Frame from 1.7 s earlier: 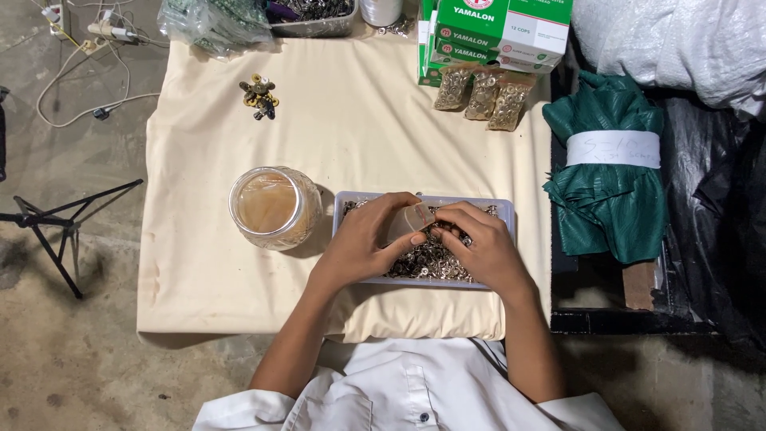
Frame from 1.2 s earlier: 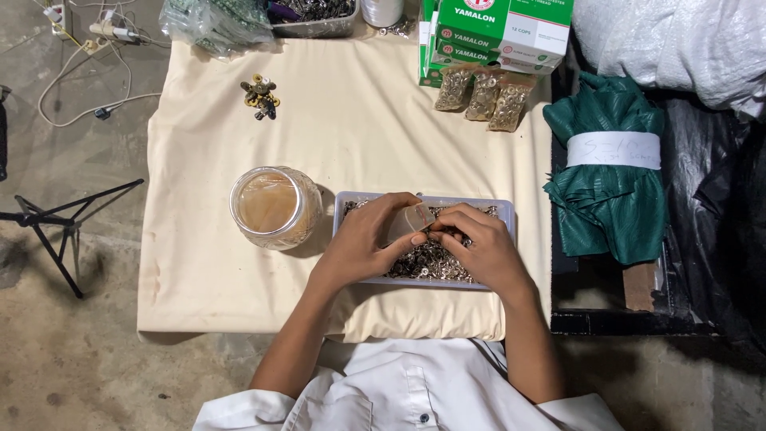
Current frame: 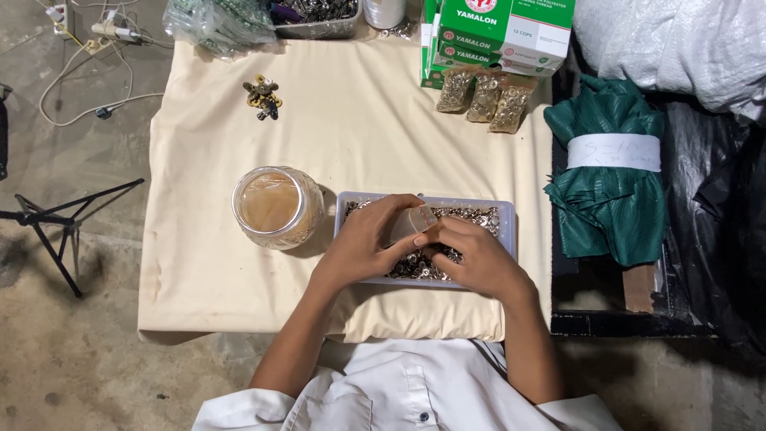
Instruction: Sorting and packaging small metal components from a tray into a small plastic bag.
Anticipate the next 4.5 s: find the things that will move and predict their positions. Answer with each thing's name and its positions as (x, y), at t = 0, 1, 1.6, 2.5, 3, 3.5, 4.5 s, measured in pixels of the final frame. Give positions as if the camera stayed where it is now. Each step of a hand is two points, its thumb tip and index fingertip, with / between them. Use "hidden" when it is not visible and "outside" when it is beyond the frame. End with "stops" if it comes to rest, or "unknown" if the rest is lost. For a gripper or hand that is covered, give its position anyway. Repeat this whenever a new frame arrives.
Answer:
right hand: (432, 252)/(423, 249) (441, 237)/(426, 222) (441, 239)/(439, 229) (435, 256)/(425, 233) (444, 237)/(433, 222) (447, 237)/(431, 214) (450, 232)/(444, 219)

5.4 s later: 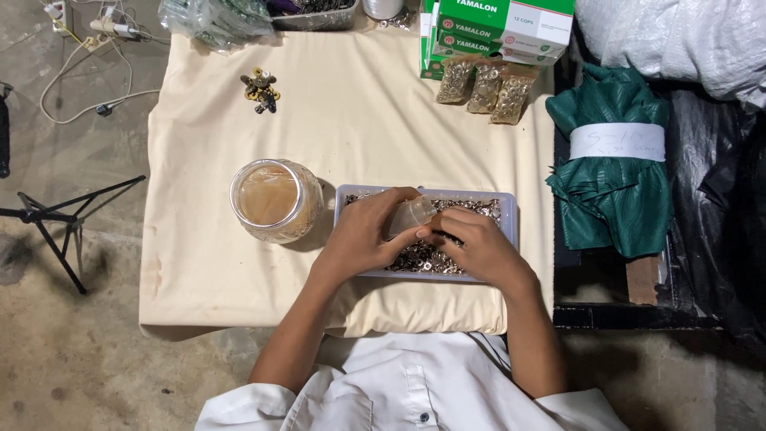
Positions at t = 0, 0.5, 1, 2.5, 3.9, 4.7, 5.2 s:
small clear plastic bag: (410, 217) (410, 217) (410, 216) (411, 217) (421, 236) (411, 220) (411, 212)
left hand: (427, 233)/(423, 194) (425, 234)/(420, 194) (427, 231)/(421, 193) (428, 235)/(422, 194) (435, 258)/(435, 213) (428, 232)/(423, 195) (421, 223)/(415, 190)
right hand: (429, 237)/(421, 235) (455, 220)/(443, 210) (458, 216)/(439, 214) (443, 226)/(433, 218) (451, 237)/(450, 226) (427, 245)/(418, 221) (442, 227)/(427, 211)

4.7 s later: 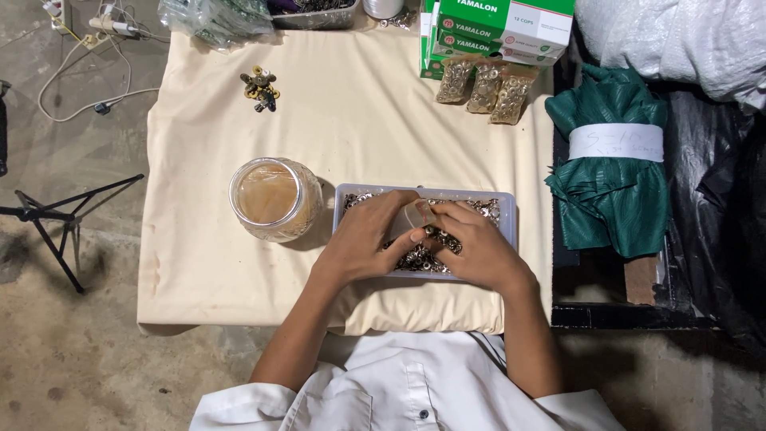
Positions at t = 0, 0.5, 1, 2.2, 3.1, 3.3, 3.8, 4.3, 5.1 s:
right hand: (426, 245)/(418, 221) (441, 227)/(427, 210) (444, 226)/(434, 208) (423, 245)/(420, 242) (439, 218)/(427, 208) (448, 259)/(445, 232) (443, 229)/(425, 215) (455, 213)/(435, 195) (442, 214)/(433, 208)

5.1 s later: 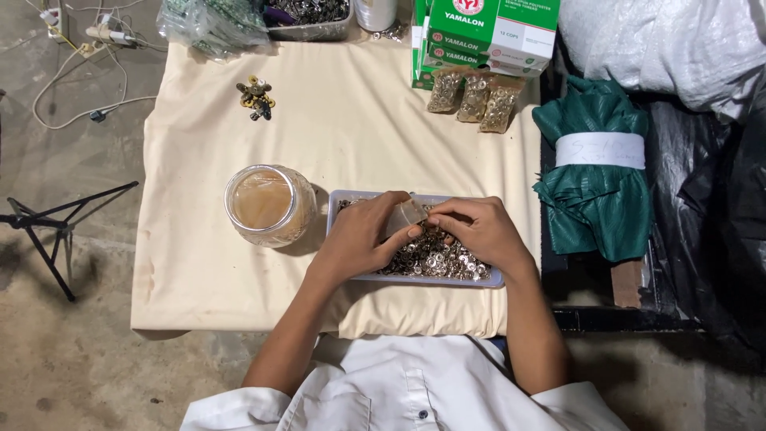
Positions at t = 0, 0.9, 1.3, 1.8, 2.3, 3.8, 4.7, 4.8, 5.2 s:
small clear plastic bag: (405, 215) (405, 215) (405, 217) (405, 220) (406, 221) (407, 244) (404, 245) (402, 244) (399, 234)
left hand: (419, 228)/(409, 197) (418, 229)/(410, 197) (419, 230)/(411, 197) (422, 236)/(417, 199) (421, 238)/(417, 200) (402, 244)/(411, 229) (420, 260)/(411, 238) (420, 260)/(412, 234) (415, 255)/(406, 219)
right hand: (435, 217)/(425, 212) (433, 223)/(424, 211) (438, 226)/(426, 216) (437, 232)/(428, 224) (432, 237)/(425, 226) (427, 237)/(425, 233) (427, 242)/(423, 235) (426, 245)/(419, 238) (423, 255)/(408, 243)

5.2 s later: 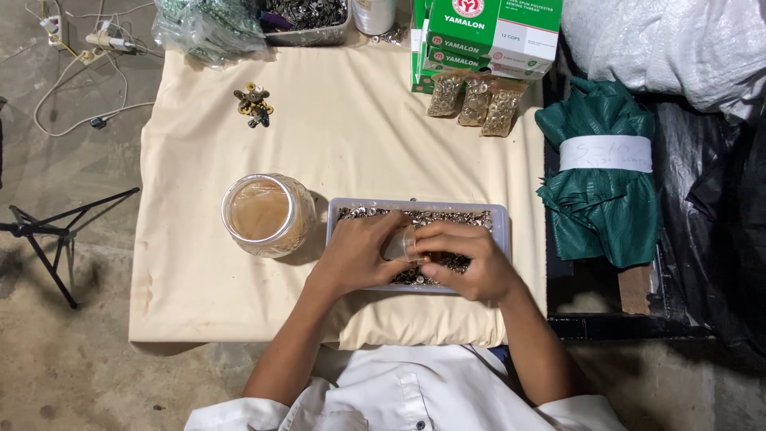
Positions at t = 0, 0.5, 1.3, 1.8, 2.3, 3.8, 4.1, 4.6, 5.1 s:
small clear plastic bag: (400, 244) (402, 244) (400, 250) (399, 249) (403, 241) (393, 228) (400, 230) (397, 243) (395, 246)
left hand: (417, 264)/(407, 227) (424, 264)/(423, 221) (421, 269)/(422, 238) (419, 266)/(425, 237) (417, 260)/(422, 227) (405, 243)/(407, 208) (411, 250)/(408, 213) (415, 262)/(413, 223) (416, 265)/(415, 226)
right hand: (424, 266)/(409, 254) (422, 253)/(419, 250) (431, 258)/(418, 253) (425, 256)/(412, 261) (451, 239)/(440, 223) (424, 242)/(423, 237) (427, 234)/(424, 229) (428, 246)/(418, 241) (423, 244)/(415, 238)

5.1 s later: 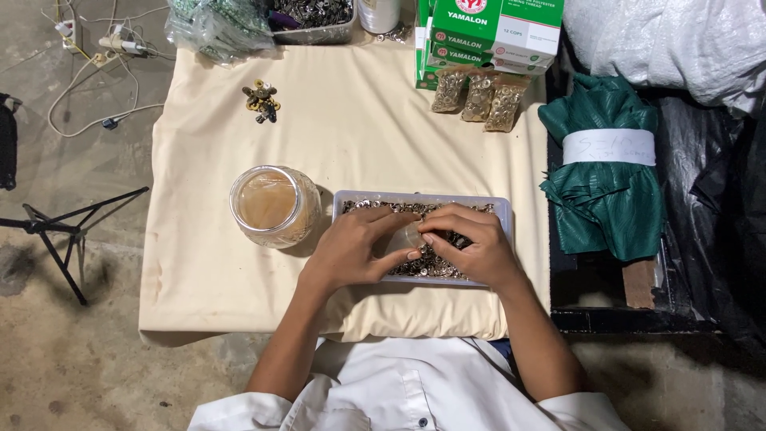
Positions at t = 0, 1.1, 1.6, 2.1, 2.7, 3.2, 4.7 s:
small clear plastic bag: (399, 237) (384, 213) (387, 210) (396, 221) stops
left hand: (420, 255)/(418, 218) (391, 215)/(400, 187) (395, 215)/(398, 191) (410, 237)/(404, 200) (414, 245)/(408, 204) (416, 246)/(412, 209) (414, 245)/(408, 210)
right hand: (427, 235)/(419, 229) (403, 253)/(397, 239) (414, 237)/(410, 235) (421, 235)/(415, 222) (426, 223)/(416, 213) (429, 224)/(414, 217) (438, 215)/(422, 212)

